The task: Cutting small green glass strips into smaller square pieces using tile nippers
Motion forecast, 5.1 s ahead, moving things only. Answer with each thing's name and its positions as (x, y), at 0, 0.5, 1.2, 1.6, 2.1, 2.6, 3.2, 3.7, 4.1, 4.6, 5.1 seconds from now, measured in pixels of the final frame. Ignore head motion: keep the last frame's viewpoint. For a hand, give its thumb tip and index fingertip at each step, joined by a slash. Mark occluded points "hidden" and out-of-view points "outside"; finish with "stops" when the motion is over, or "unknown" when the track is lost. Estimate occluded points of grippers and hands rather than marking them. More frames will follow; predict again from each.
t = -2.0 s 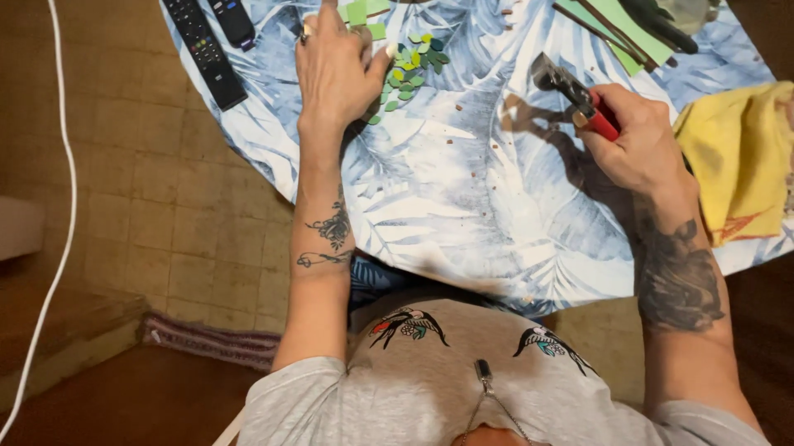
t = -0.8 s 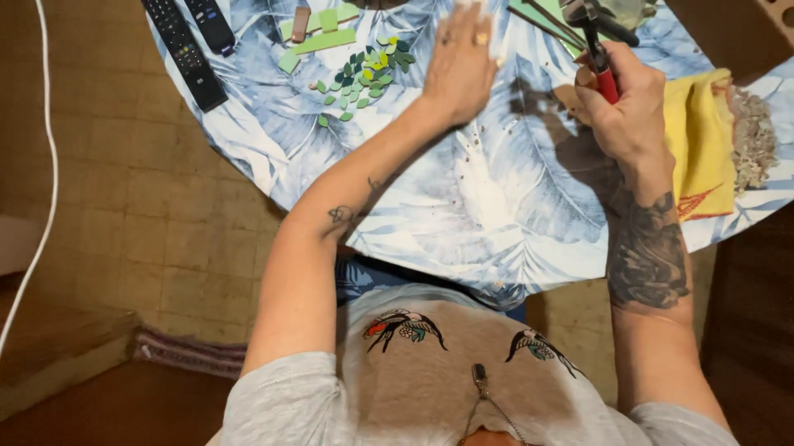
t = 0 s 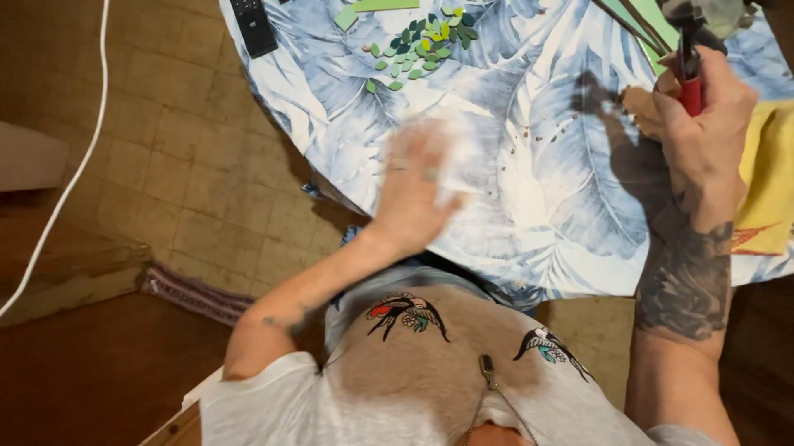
red-handled tile nippers: (689, 59) (668, 57) (665, 69) (672, 130) (689, 263) (705, 194) (670, 181) (663, 143) (660, 135) (647, 120) (646, 112)
pale green square tile: (346, 19) (346, 19) (346, 19) (346, 19) (345, 16) (340, 7) (333, 7) (331, 34) (325, 40) (358, 50) (355, 45)
left hand: (473, 198)/(463, 136) (558, 189)/(570, 119) outside (321, 16)/outside (345, 27)/(334, 13) (335, 17)/outside (326, 15)/(327, 1) (325, 46)/(324, 27) (322, 41)/(321, 35) (350, 52)/(352, 37) (346, 46)/(347, 37)
right hand: (663, 95)/(667, 75) (651, 97)/(654, 68) (646, 96)/(650, 79) (669, 259)/(712, 271) (611, 285)/(615, 255) (624, 212)/(626, 188) (593, 203)/(599, 176) (593, 174)/(598, 143) (587, 166)/(595, 134) (577, 158)/(580, 137) (578, 152)/(583, 134)

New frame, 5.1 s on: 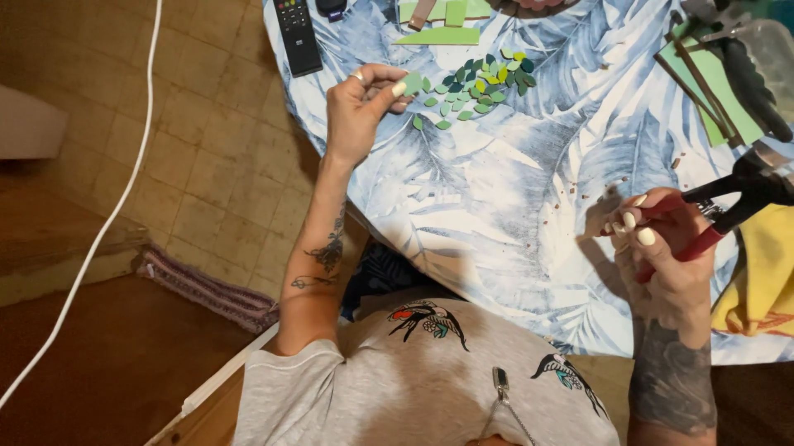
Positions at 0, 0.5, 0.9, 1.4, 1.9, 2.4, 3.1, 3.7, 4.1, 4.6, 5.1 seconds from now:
red-handled tile nippers: (720, 202) (719, 198) (714, 199) (708, 196) (707, 198) (706, 196) (706, 195) (704, 196) (704, 194) (706, 192) (708, 151)
pale green square tile: (411, 83) (405, 75) (400, 68) (395, 61) stops
lime green square tile: (455, 14) (455, 14) (455, 12) (443, 112) (447, 123) (453, 138) (453, 136) (454, 137) (454, 136) (470, 152) (580, 150)
left hand: (403, 84)/(404, 75) (426, 27)/(427, 17) (450, 17)/(443, 1) (431, 107)/(437, 105) (435, 120)/(437, 116) (441, 139)/(420, 137) (441, 141)/(422, 139) (443, 141)/(425, 139) (443, 141)/(425, 139) (461, 160)/(450, 139) (580, 156)/(588, 141)
right hand: (639, 229)/(643, 208) (637, 229)/(638, 204) (631, 231)/(636, 205) (631, 232)/(634, 201) (633, 229)/(636, 202) (631, 227)/(633, 201) (629, 226)/(631, 201) (628, 228)/(637, 199) (626, 228)/(635, 198) (628, 224)/(634, 199) (667, 173)/(663, 160)

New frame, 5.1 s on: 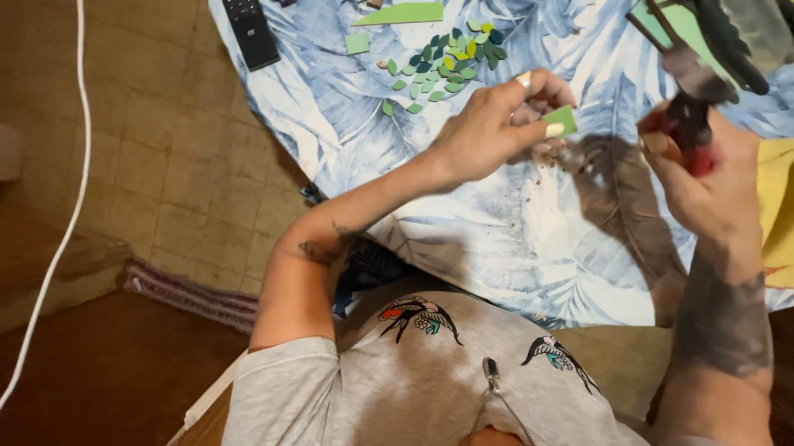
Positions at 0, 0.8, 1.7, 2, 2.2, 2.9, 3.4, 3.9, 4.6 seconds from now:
red-handled tile nippers: (692, 111) (609, 118) (603, 123) (597, 127) (588, 126) (657, 90) (673, 92) (641, 104) (619, 115)
lime green square tile: (561, 121) (564, 99) (566, 104) (548, 110) (541, 104) (573, 88) (600, 77) (581, 64) (589, 79)
left hand: (561, 128)/(568, 112) (562, 104)/(570, 81) (562, 117)/(570, 78) (543, 83)/(580, 82) (538, 84)/(572, 83) (566, 90)/(590, 82) (600, 80)/(628, 50) (577, 76)/(601, 44) (581, 76)/(593, 54)
right hand: (652, 138)/(647, 124) (628, 151)/(634, 124) (626, 155)/(633, 132) (623, 155)/(631, 134) (622, 152)/(624, 143) (667, 133)/(678, 119) (683, 133)/(694, 119) (654, 138)/(665, 133) (635, 152)/(643, 125)

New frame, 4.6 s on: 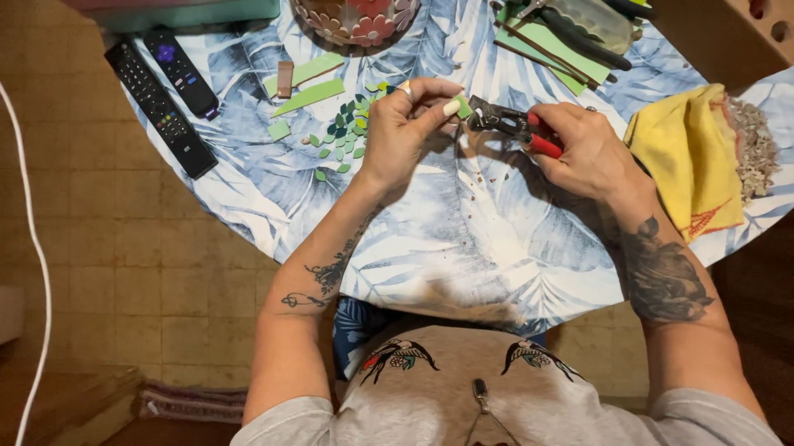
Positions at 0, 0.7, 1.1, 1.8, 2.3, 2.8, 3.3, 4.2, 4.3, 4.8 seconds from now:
red-handled tile nippers: (512, 124) (511, 129) (511, 128) (511, 138) stops
lime green square tile: (463, 107) (465, 112) (467, 111) (468, 129) (462, 127) (465, 125) (465, 127) (464, 128) stops
left hand: (454, 106)/(457, 87) (458, 109)/(463, 98) (461, 110)/(465, 100) (462, 120)/(455, 135) (457, 118)/(450, 134) (459, 116)/(451, 135) (462, 119)/(459, 130) (459, 122)/(456, 138) stops
right hand: (539, 150)/(536, 126) (534, 154)/(528, 114) (533, 155)/(528, 115) (540, 161)/(535, 143) (536, 163)/(524, 130) (534, 164)/(519, 120) (535, 165)/(521, 126) (539, 162)/(533, 146) (540, 159)/(541, 152) (534, 166)/(519, 125)

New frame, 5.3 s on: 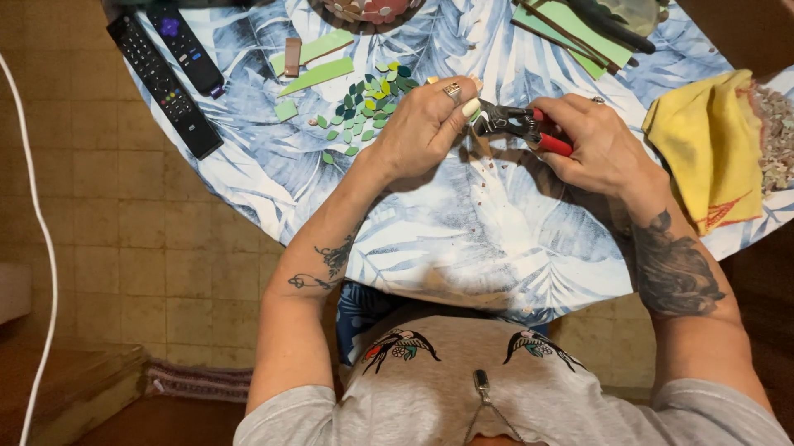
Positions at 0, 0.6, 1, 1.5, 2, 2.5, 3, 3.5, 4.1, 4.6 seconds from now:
red-handled tile nippers: (522, 124) (526, 124) (523, 122) (525, 124) (524, 127) (527, 122) (526, 122) (526, 124) (526, 124) (540, 108)
left hand: (475, 104)/(459, 119) (478, 104)/(465, 120) (478, 99)/(480, 116) (475, 104)/(466, 119) (478, 110)/(466, 121) (479, 103)/(474, 117) (474, 101)/(469, 116) (478, 107)/(465, 120) (475, 108)/(468, 119) (479, 106)/(460, 122)
right hand: (545, 151)/(534, 105) (552, 147)/(541, 118) (546, 147)/(541, 116) (548, 149)/(534, 106) (548, 151)/(536, 110) (551, 146)/(544, 121) (548, 146)/(536, 107) (550, 148)/(538, 106) (555, 149)/(539, 111) (558, 132)/(550, 99)

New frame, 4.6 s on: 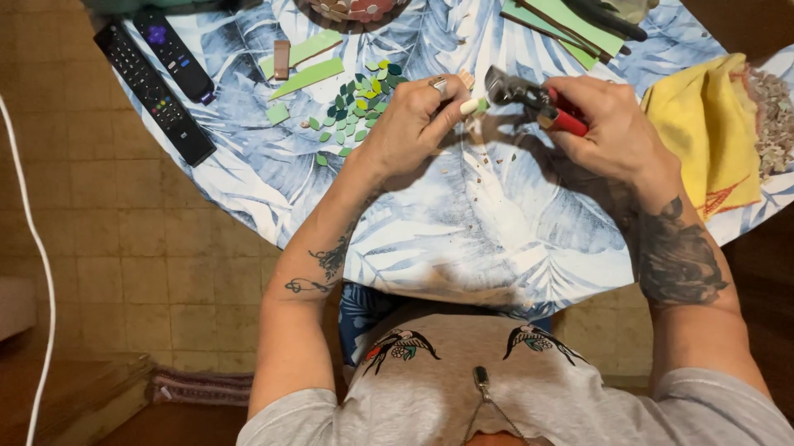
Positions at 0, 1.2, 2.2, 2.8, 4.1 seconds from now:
red-handled tile nippers: (533, 100) (522, 118) stops
right hand: (552, 124)/(543, 90) (553, 141)/(538, 113) (556, 136)/(547, 115) (554, 141)/(538, 99) (547, 139)/(531, 101)

